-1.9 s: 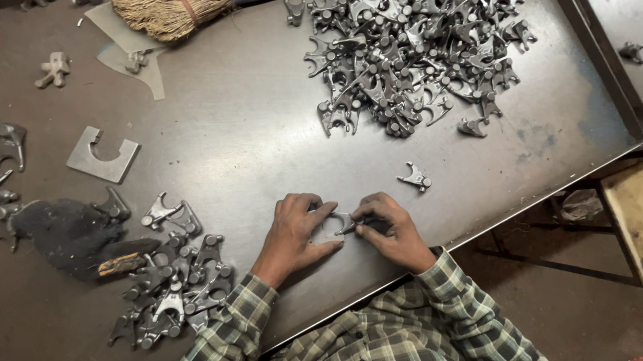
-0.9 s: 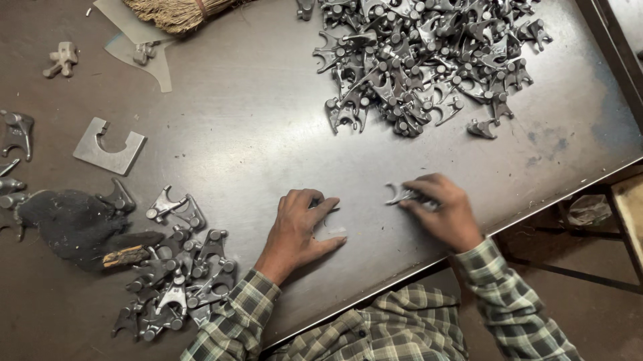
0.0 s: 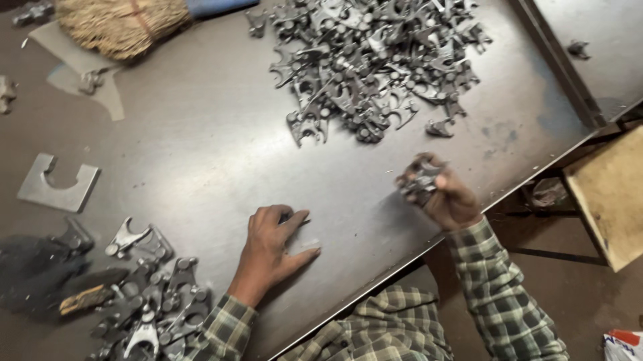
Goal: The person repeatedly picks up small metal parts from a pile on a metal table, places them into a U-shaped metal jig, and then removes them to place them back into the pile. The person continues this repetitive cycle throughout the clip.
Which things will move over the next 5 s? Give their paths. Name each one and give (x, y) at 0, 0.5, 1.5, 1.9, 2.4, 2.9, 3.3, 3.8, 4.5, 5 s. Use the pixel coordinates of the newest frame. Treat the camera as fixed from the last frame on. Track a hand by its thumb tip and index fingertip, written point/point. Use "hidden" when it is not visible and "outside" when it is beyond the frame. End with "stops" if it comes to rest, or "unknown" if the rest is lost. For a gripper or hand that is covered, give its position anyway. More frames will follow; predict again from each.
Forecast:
small U-shaped metal jig: (299, 236) (304, 237) (302, 239) (301, 235) (303, 233) (303, 239) (301, 241) (304, 250) (305, 248) (305, 243)
metal shift fork: (439, 129) (416, 168) (325, 233) (409, 176) hidden hidden hidden hidden hidden hidden
metal shift fork: hidden hidden hidden hidden (416, 138) (345, 226) (329, 229) (341, 237) (337, 234) (334, 231)
left hand: (315, 254)/(305, 215) (319, 255)/(308, 216) (318, 256)/(308, 216) (317, 253)/(307, 214) (317, 250)/(308, 212) (319, 257)/(308, 218) (317, 258)/(307, 219) (321, 268)/(310, 227) (321, 265)/(310, 224) (322, 261)/(310, 220)
right hand: (410, 181)/(410, 174) (416, 171)/(412, 155) (339, 239)/(324, 221) (413, 179)/(401, 155) (414, 140)/(416, 126) (352, 233)/(346, 217) (339, 239)/(329, 223) (355, 250)/(341, 228) (344, 244)/(338, 226) (338, 242)/(333, 223)

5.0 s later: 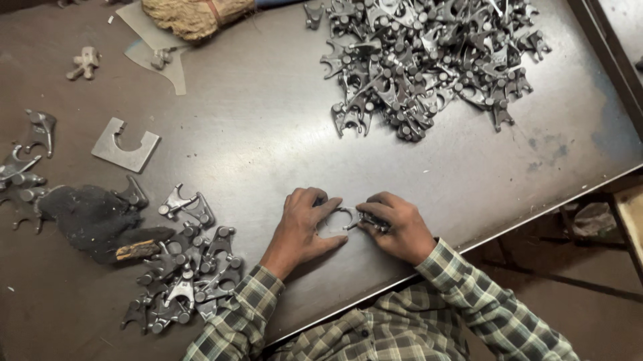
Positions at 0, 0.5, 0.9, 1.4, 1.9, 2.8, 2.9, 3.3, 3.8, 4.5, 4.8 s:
metal shift fork: (358, 219) (238, 243) (227, 239) stops
metal shift fork: hidden hidden (412, 137) (375, 220) (359, 223) hidden hidden hidden hidden hidden hidden
bunch of metal shift forks: hidden hidden hidden hidden hidden hidden (405, 96) (405, 88) (383, 123) (392, 143) (392, 143)
metal shift fork: hidden hidden hidden hidden hidden hidden hidden hidden hidden (358, 169) (374, 207)
right hand: (362, 225)/(359, 206) (327, 233)/(318, 215) (412, 147)/(421, 134) (381, 227)/(377, 213) (366, 228)/(355, 215) (580, 107)/(622, 71) (513, 122)/(535, 84) (398, 104)/(413, 64) (335, 142)/(343, 114) (364, 189)/(346, 171) (382, 208)/(376, 192)

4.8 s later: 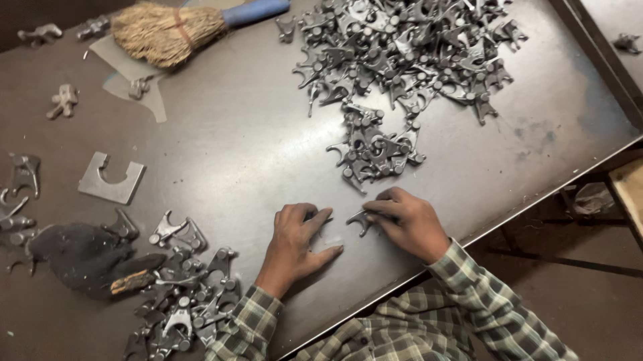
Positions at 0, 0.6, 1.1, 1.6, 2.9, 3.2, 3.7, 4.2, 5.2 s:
metal shift fork: (364, 219) (346, 224) (348, 226) (320, 242) hidden hidden hidden hidden hidden
metal shift fork: hidden hidden hidden hidden (366, 223) (351, 226) hidden hidden hidden
metal shift fork: hidden hidden hidden hidden hidden hidden (388, 166) (377, 214) (431, 186)
right hand: (372, 219)/(365, 203) (355, 230)/(349, 215) (354, 233)/(350, 216) (333, 246)/(321, 222) (370, 231)/(368, 211) (355, 232)/(352, 215) (387, 180)/(395, 163) (380, 225)/(381, 205) (406, 185)/(415, 178)

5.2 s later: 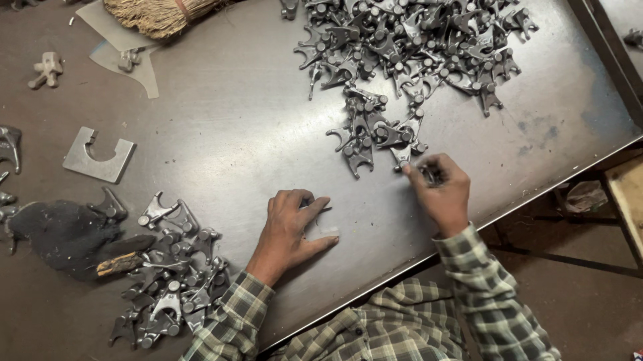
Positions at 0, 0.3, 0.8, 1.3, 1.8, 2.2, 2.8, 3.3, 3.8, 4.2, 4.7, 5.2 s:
metal shift fork: (431, 174) (420, 187) (361, 225) (359, 231) (359, 228) (350, 230) hidden hidden hidden hidden hidden hidden
shiny metal shift fork: (402, 155) (396, 179) (346, 218) (343, 223) (341, 223) (333, 227) (418, 188) hidden hidden hidden hidden hidden
metal shift fork: (358, 158) (358, 158) (358, 158) (358, 158) (358, 158) (358, 158) (358, 158) (358, 160) (365, 191) (365, 191) (367, 203) (359, 214)
right hand: (406, 172)/(415, 165) (400, 184)/(406, 169) (351, 224)/(349, 206) (348, 230)/(341, 210) (348, 231)/(347, 212) (338, 233)/(336, 215) (416, 180)/(408, 178) (364, 170)/(342, 155) (396, 181)/(387, 163) (390, 193)/(371, 177) (373, 208)/(368, 186) (365, 218)/(361, 199)

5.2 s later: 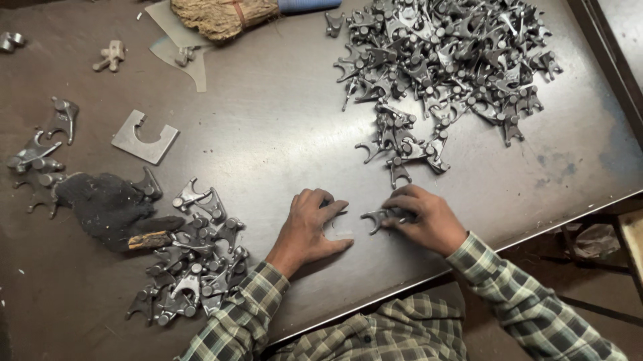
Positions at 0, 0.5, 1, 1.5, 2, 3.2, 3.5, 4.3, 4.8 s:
small U-shaped metal jig: (336, 227) (335, 228) (337, 228) (339, 226) (340, 226) (367, 323) (360, 293) (348, 239) (370, 236)
metal shift fork: (381, 218) (361, 224) (365, 225) (362, 223) (364, 220) (405, 308) hidden hidden hidden
left hand: (349, 244)/(343, 206) (349, 247)/(343, 208) (348, 248)/(346, 209) (350, 247)/(346, 207) (352, 245)/(350, 203) (364, 332)/(363, 296) (378, 305)/(387, 280) (347, 228)/(355, 204) (375, 256)/(373, 210)
right hand: (388, 221)/(385, 203) (367, 230)/(364, 213) (372, 231)/(366, 212) (367, 229)/(361, 210) (368, 226)/(369, 211) (414, 316)/(401, 300) (521, 321)/(505, 303) (578, 158)/(620, 108) (399, 130)/(430, 91)

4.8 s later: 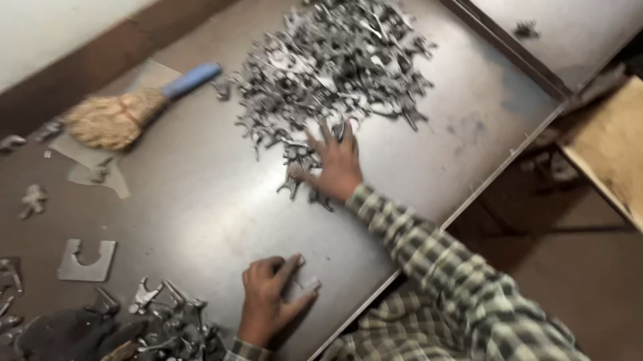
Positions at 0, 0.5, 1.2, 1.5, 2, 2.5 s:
small U-shaped metal jig: (300, 280) (288, 278) (285, 271) (282, 267) (283, 261) (277, 262)
bunch of metal shift forks: (313, 166) (268, 173) (285, 180) stops
metal shift fork: hidden hidden (316, 227) (319, 228) (307, 247) (295, 251)
left hand: (312, 295)/(296, 256) (297, 292)/(282, 257) (295, 286)/(276, 250) (295, 284)/(274, 250) (295, 277)/(277, 243) (292, 277)/(274, 242)
right hand: (294, 175)/(309, 131) (246, 200)/(242, 163) (321, 235)/(311, 217) (321, 237)/(317, 215) (312, 251)/(306, 236) (302, 255)/(296, 241)

